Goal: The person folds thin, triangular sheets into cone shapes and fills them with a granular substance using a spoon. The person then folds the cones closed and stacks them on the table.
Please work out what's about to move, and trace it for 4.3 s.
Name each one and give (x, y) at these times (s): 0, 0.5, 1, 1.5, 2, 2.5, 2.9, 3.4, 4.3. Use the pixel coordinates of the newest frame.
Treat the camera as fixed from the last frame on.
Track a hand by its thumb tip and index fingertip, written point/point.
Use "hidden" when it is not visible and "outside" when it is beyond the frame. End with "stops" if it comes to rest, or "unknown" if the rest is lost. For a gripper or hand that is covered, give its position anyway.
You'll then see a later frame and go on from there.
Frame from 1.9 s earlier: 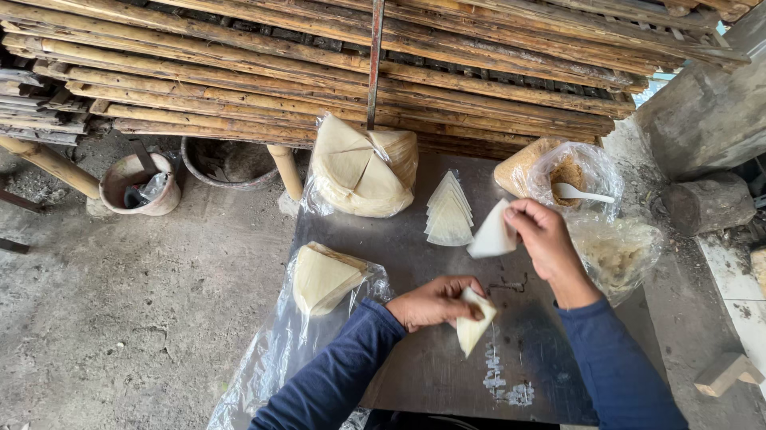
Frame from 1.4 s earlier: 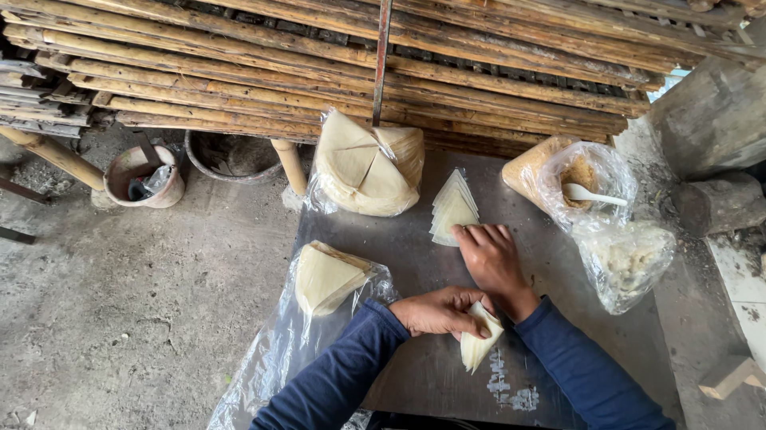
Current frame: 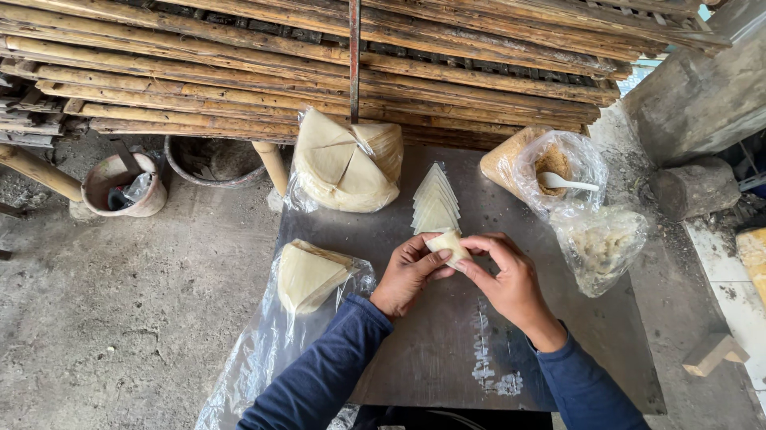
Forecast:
small bunch of triangular pastry sheets: (449, 247) (448, 258) (470, 317) (467, 327) (467, 328) (468, 327) (453, 266) (449, 264) (442, 258)
thin triangular pastry sheet: hidden hidden (490, 245) (428, 226) (427, 223) (428, 225) stops
left hand: (444, 252)/(450, 239) (446, 257)/(445, 246) (467, 312)/(478, 299) (467, 323)/(481, 310) (467, 325)/(481, 312) (468, 325)/(483, 311) (450, 262)/(451, 249) (449, 259)/(449, 249) (446, 252)/(449, 246)
right hand: (461, 262)/(465, 241) (464, 256)/(463, 247) (493, 213)/(487, 209) (451, 215)/(447, 209) (437, 254)/(430, 234) (432, 256)/(423, 234) (488, 245)/(483, 229) (467, 262)/(465, 252) (464, 264)/(462, 260)

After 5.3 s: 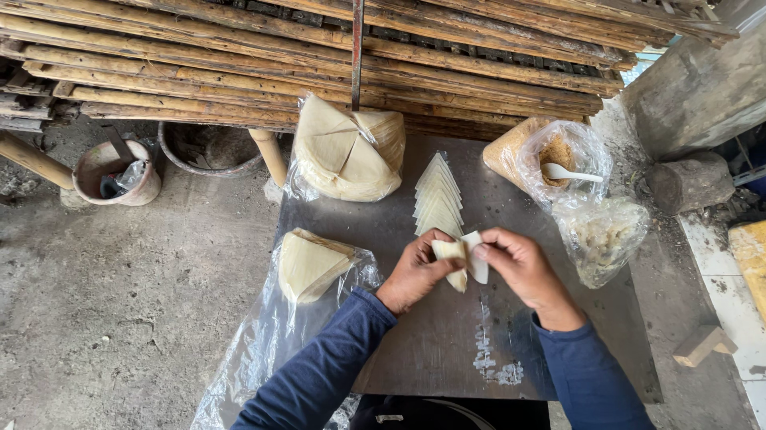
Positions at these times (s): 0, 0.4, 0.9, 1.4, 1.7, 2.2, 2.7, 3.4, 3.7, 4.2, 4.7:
small bunch of triangular pastry sheets: (451, 260) (468, 338) (466, 336) (465, 337) (468, 323) (442, 243) (404, 221) (395, 221) (394, 220) (430, 227) (439, 232)
thin triangular pastry sheet: (475, 256) (492, 202) (436, 227) (437, 227) (439, 234) (439, 234) (439, 234) hidden hidden hidden hidden
thin triangular pastry sheet: hidden hidden hidden hidden hidden hidden (487, 211) (444, 232) (442, 234) (444, 249) (444, 249)
left hand: (459, 263)/(456, 250) (473, 346)/(487, 333) (470, 346)/(485, 333) (469, 347)/(486, 334) (468, 327)/(483, 310) (442, 238)/(447, 232) (395, 210)/(399, 202) (386, 209)/(389, 201) (385, 210)/(387, 201) (426, 222)/(430, 217) (440, 238)/(440, 225)
right hand: (480, 249)/(473, 245) (504, 192)/(500, 188) (446, 243)/(437, 227) (443, 259)/(431, 238) (447, 246)/(440, 224) (455, 256)/(457, 236) (500, 209)/(498, 204) (444, 258)/(435, 244) (439, 267)/(429, 252) (463, 241)/(469, 221) (445, 251)/(457, 226)

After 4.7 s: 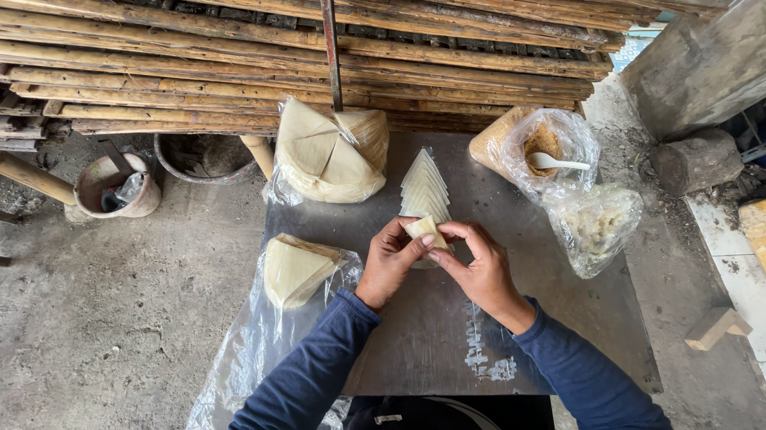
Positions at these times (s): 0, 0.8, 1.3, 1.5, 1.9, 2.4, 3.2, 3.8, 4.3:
small bunch of triangular pastry sheets: (425, 233) (429, 240) (426, 241) (417, 240) (371, 212) (370, 213) (373, 212) (378, 214) (425, 242)
thin triangular pastry sheet: hidden hidden (444, 230) (444, 236) (481, 198) (421, 247) (423, 246) (424, 259) (424, 259)
left hand: (426, 239)/(427, 226) (432, 240)/(432, 230) (431, 239)/(430, 231) (416, 231)/(417, 228) (363, 203)/(365, 195) (361, 204)/(363, 196) (364, 204)/(365, 196) (374, 207)/(373, 201) (426, 242)/(431, 233)
right hand: (432, 252)/(443, 227) (448, 241)/(446, 245) (445, 244)/(439, 236) (455, 232)/(450, 230) (495, 194)/(493, 189) (433, 255)/(425, 242) (426, 275)/(418, 263) (417, 281)/(417, 258) (439, 249)/(434, 235)

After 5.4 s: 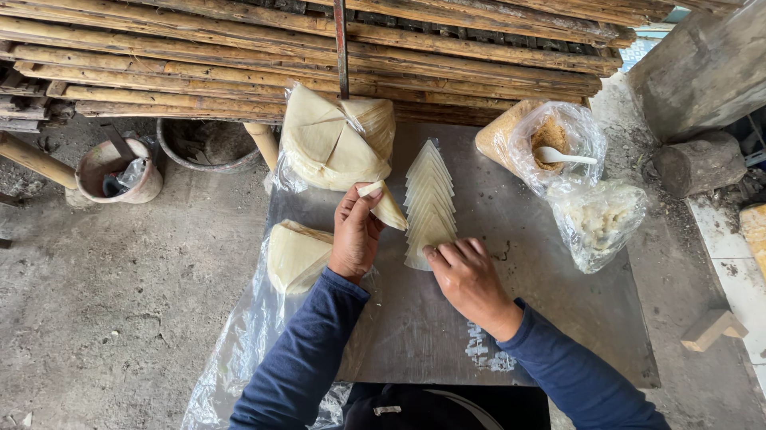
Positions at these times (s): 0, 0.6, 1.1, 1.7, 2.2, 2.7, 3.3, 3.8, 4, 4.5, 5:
small bunch of triangular pastry sheets: (383, 204) (384, 204) (421, 221) (436, 233) (432, 234) (404, 216) (390, 208) (390, 209) (391, 209) (411, 220) (440, 243)
thin triangular pastry sheet: hidden hidden hidden hidden hidden (474, 212) (427, 253) (430, 254) (429, 254) (429, 268) (429, 268)
left hand: (374, 194)/(378, 189) (377, 194)/(380, 191) (413, 212)/(419, 206) (434, 234)/(439, 222) (443, 244)/(438, 230) (394, 206)/(391, 204) (380, 198)/(376, 195) (382, 198)/(378, 195) (382, 198)/(378, 195) (408, 210)/(405, 208) (436, 235)/(442, 230)
right hand: (438, 262)/(430, 250) (431, 272)/(423, 258) (448, 246)/(453, 225) (444, 248)/(449, 232) (446, 247)/(451, 242) (489, 209)/(487, 205) (441, 261)/(437, 252) (429, 286)/(424, 275) (429, 285)/(424, 275) (448, 254)/(453, 235) (457, 242)/(449, 234)

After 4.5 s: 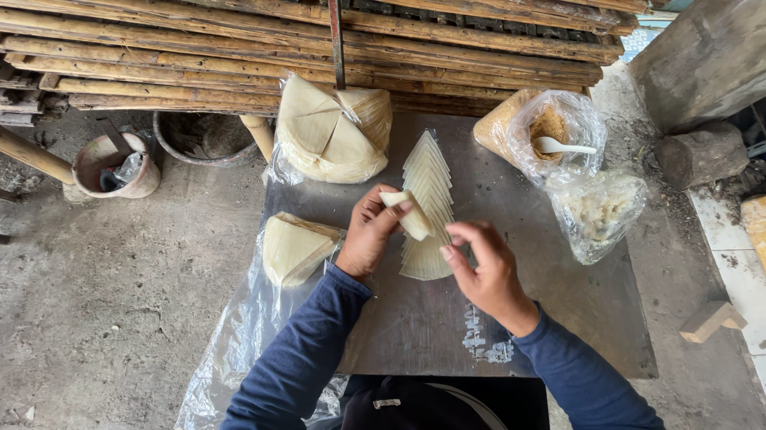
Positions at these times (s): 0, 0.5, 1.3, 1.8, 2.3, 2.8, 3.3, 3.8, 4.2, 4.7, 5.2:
small bunch of triangular pastry sheets: (408, 214) (437, 237) (393, 204) (395, 205) (422, 214) (445, 226) (443, 231) (431, 234) (396, 203) stops
thin triangular pastry sheet: hidden (455, 221) (422, 255) (425, 253) (429, 269) (429, 269) (429, 269) (429, 269) (429, 269) hidden hidden
thin triangular pastry sheet: hidden hidden hidden hidden hidden hidden hidden (459, 233) (478, 203) (424, 262) (425, 262)
left hand: (405, 203)/(402, 201) (433, 228)/(440, 224) (385, 188)/(383, 193) (389, 189)/(387, 196) (408, 204)/(420, 202) (438, 236)/(450, 227) (437, 233)/(445, 226) (436, 230)/(433, 225) (399, 198)/(396, 195) (394, 193)/(391, 196) (395, 194)/(392, 196)
right hand: (446, 248)/(450, 229) (454, 235)/(447, 228) (433, 267)/(428, 254) (430, 279)/(423, 266) (454, 247)/(460, 232) (452, 244)/(462, 224) (458, 241)/(458, 230) (465, 234)/(463, 228) (480, 217)/(480, 211) (429, 286)/(424, 275) (421, 293)/(416, 284)

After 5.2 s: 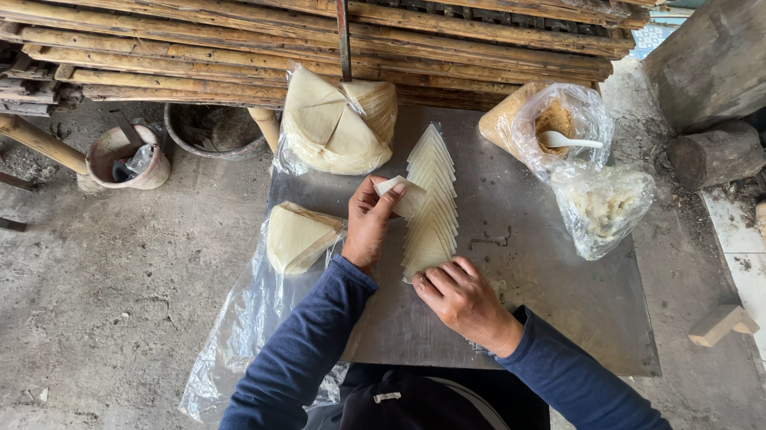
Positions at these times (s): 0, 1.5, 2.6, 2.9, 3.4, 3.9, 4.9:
thin triangular pastry sheet: (427, 256) (426, 272) hidden hidden hidden hidden hidden
thin triangular pastry sheet: hidden (473, 211) (424, 266) (422, 276) stops
left hand: (399, 187)/(395, 190) (394, 185)/(410, 203) (402, 185)/(411, 200) (424, 205)/(420, 206) (418, 241)/(412, 220) (410, 270)/(395, 234) (410, 272)/(397, 236)
right hand: (423, 286)/(418, 277) (480, 221)/(479, 212) (414, 298)/(411, 284) (431, 293)/(429, 273) (623, 242)/(609, 213) (605, 262)/(585, 243) (610, 236)/(592, 217)

